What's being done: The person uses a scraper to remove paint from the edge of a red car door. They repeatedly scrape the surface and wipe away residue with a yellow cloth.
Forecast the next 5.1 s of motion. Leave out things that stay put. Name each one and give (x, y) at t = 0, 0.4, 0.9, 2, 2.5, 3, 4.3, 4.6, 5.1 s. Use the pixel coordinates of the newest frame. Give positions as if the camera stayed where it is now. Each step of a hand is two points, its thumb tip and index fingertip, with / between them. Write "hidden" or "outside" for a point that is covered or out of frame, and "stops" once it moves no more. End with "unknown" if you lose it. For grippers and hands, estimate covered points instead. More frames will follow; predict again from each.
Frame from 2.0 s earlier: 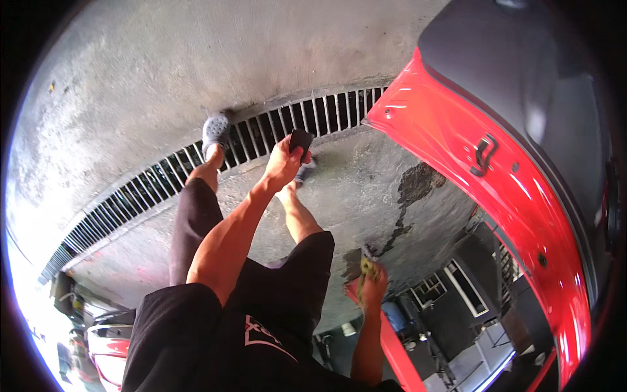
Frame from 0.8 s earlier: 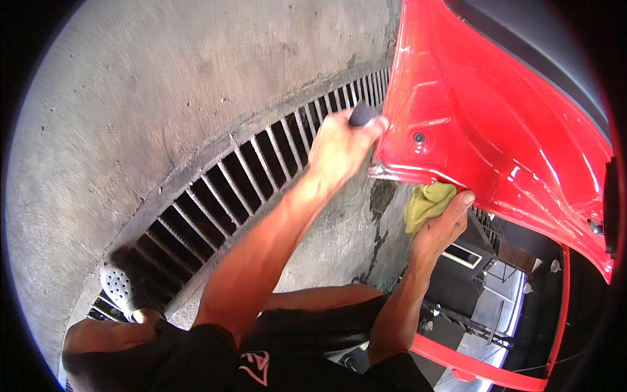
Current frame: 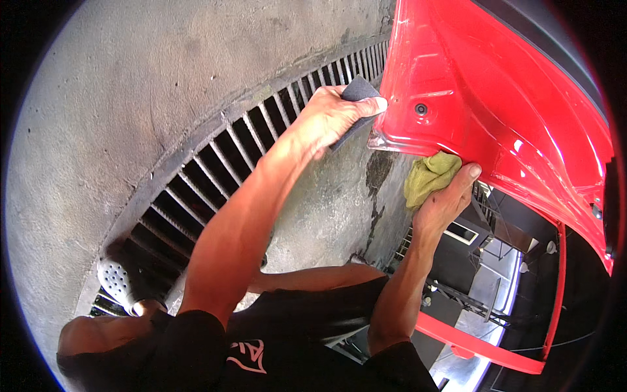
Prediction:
dark gray sandpaper piece: (360, 96) (350, 133) (352, 136) (399, 146) (375, 149) (364, 119) (340, 100) (351, 121) (345, 123)
yellow cloth: (430, 176) (429, 176) (429, 177) (423, 171) (422, 170) (420, 169) (415, 174) stops
left hand: (389, 112)/(371, 119) (374, 130)/(370, 132) (376, 134)/(372, 132) (386, 141)/(411, 135) (374, 147)/(393, 139) (390, 137)/(372, 116) (364, 102)/(349, 101) (375, 115)/(363, 114) (369, 124)/(360, 121)
right hand: (479, 168)/(448, 146) (481, 164)/(453, 138) (482, 169)/(451, 139) (471, 151)/(430, 157) (459, 148)/(428, 151) (463, 145)/(421, 154) (472, 161)/(423, 167) (474, 161)/(424, 158) (473, 160)/(425, 165)

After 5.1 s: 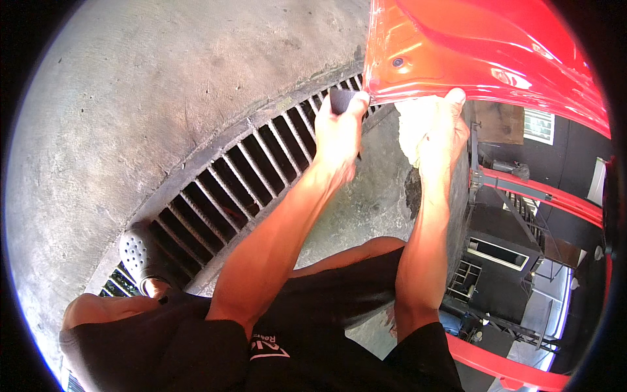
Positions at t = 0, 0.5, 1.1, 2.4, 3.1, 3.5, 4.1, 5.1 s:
dark gray sandpaper piece: (343, 101) (346, 95) (344, 68) (335, 87) (376, 119) (386, 121) (297, 100) (335, 83)
left hand: (364, 96)/(359, 99) (369, 83)/(364, 98) (369, 64)/(361, 76) (356, 81)/(354, 93) (354, 128)/(381, 95) (362, 129)/(385, 93) (308, 102)/(307, 95) (359, 78)/(355, 86)
right hand: (466, 94)/(422, 116) (465, 90)/(423, 118) (465, 88)/(414, 109) (465, 89)/(417, 106) (458, 85)/(415, 104) (452, 79)/(414, 101) (456, 81)/(420, 113) (464, 87)/(416, 102)

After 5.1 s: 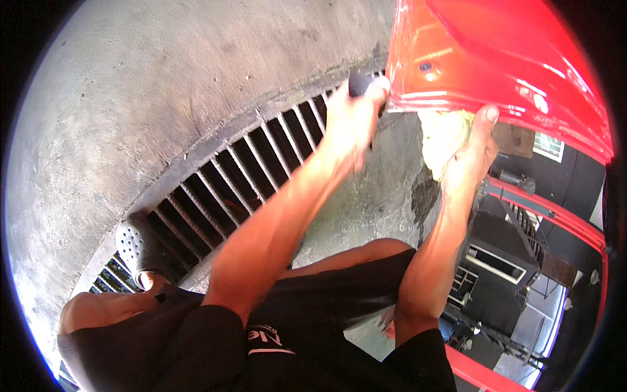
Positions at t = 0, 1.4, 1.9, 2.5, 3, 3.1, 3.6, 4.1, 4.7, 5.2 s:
dark gray sandpaper piece: (361, 85) (319, 149) (391, 123) (384, 137) (347, 97) (348, 93) (377, 95) (387, 108) (383, 90) (381, 122)
yellow cloth: (443, 139) (424, 124) (462, 173) (454, 159) (452, 156) (453, 154) (451, 154) (450, 151) stops
left hand: (387, 84)/(381, 91) (326, 130)/(322, 129) (396, 116)/(398, 113) (382, 140)/(380, 125) (354, 95)/(362, 92) (351, 91)/(360, 88) (391, 97)/(372, 104) (391, 103)/(382, 116) (397, 81)/(387, 96) (391, 96)/(377, 110)
right hand: (496, 112)/(444, 118) (377, 150)/(375, 141) (497, 143)/(472, 139) (493, 124)/(465, 128) (493, 122)/(464, 130) (494, 121)/(463, 130) (492, 123)/(462, 134) (491, 120)/(464, 144) (487, 119)/(460, 129) (494, 115)/(466, 119)

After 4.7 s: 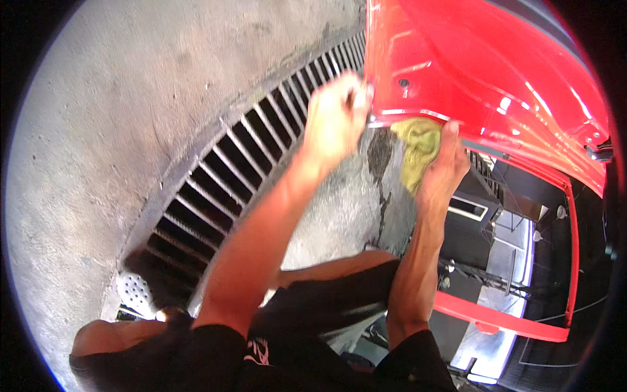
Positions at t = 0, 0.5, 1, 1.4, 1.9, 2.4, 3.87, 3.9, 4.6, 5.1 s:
dark gray sandpaper piece: (357, 98) (357, 129) (361, 123) (364, 118) (321, 102) (365, 143) (363, 165) (357, 172) (361, 115) (358, 108)
yellow cloth: (417, 149) (420, 150) (419, 149) (417, 147) (417, 148) (419, 151) (417, 154) (418, 153) (433, 148) (434, 148)
left hand: (370, 90)/(360, 102) (364, 104)/(351, 116) (365, 117)/(355, 128) (362, 100)/(354, 106) (319, 74)/(314, 83) (361, 113)/(360, 119) (358, 130)/(351, 138) (357, 139)/(350, 145) (347, 117)/(369, 111) (342, 108)/(365, 106)
right hand: (453, 125)/(427, 131) (460, 122)/(433, 123) (458, 118)/(431, 133) (453, 123)/(428, 134) (457, 113)/(431, 122) (458, 120)/(430, 128) (454, 122)/(426, 130) (454, 123)/(427, 132) (468, 126)/(443, 122) (469, 125)/(443, 120)

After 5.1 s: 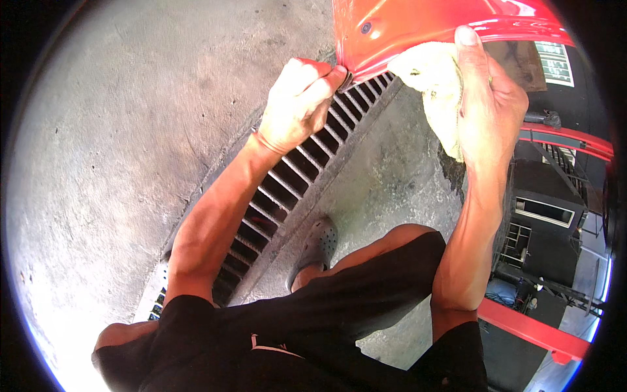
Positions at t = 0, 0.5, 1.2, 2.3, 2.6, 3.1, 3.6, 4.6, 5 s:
dark gray sandpaper piece: (345, 79) (359, 83) (292, 114) (364, 94) (359, 88) (302, 86) (334, 74) (341, 90) (336, 82)
yellow cloth: (436, 90) (440, 92) (416, 76) (445, 100) (447, 99) (442, 99) (446, 98) (449, 104) (443, 96)
left hand: (331, 85)/(348, 73) (347, 94)/(359, 77) (289, 116)/(286, 107) (363, 112)/(355, 79) (361, 113)/(359, 86) (315, 88)/(320, 80) (356, 75)/(355, 81) (360, 80)/(363, 83) (360, 74)/(360, 88)
right hand: (458, 36)/(434, 50) (468, 41)/(458, 43) (429, 27)/(456, 38) (474, 42)/(447, 65) (476, 49)/(449, 66) (472, 36)/(446, 58) (475, 37)/(448, 55) (486, 46)/(454, 53) (479, 42)/(449, 59)

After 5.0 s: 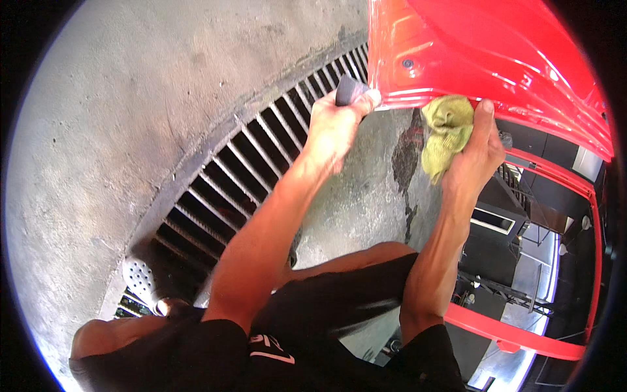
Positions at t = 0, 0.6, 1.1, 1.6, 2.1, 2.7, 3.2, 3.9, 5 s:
dark gray sandpaper piece: (351, 92) (383, 132) (372, 93) (364, 93) (362, 90) (381, 96) (373, 93) (267, 93) (356, 89)
yellow cloth: (446, 132) (440, 126) (440, 126) (435, 123) (437, 123) (438, 125) (437, 125) (441, 110) (424, 144)
left hand: (378, 92)/(369, 102) (389, 121)/(378, 121) (379, 112)/(368, 81) (349, 95)/(367, 88) (344, 90)/(365, 83) (367, 102)/(383, 96) (361, 96)/(381, 90) (287, 84)/(261, 83) (375, 84)/(369, 86)
right hand: (489, 104)/(458, 105) (482, 95)/(455, 99) (482, 95)/(454, 99) (479, 95)/(452, 94) (480, 95)/(456, 96) (477, 97)/(454, 98) (479, 95)/(456, 95) (377, 73)/(382, 68) (470, 96)/(442, 100)

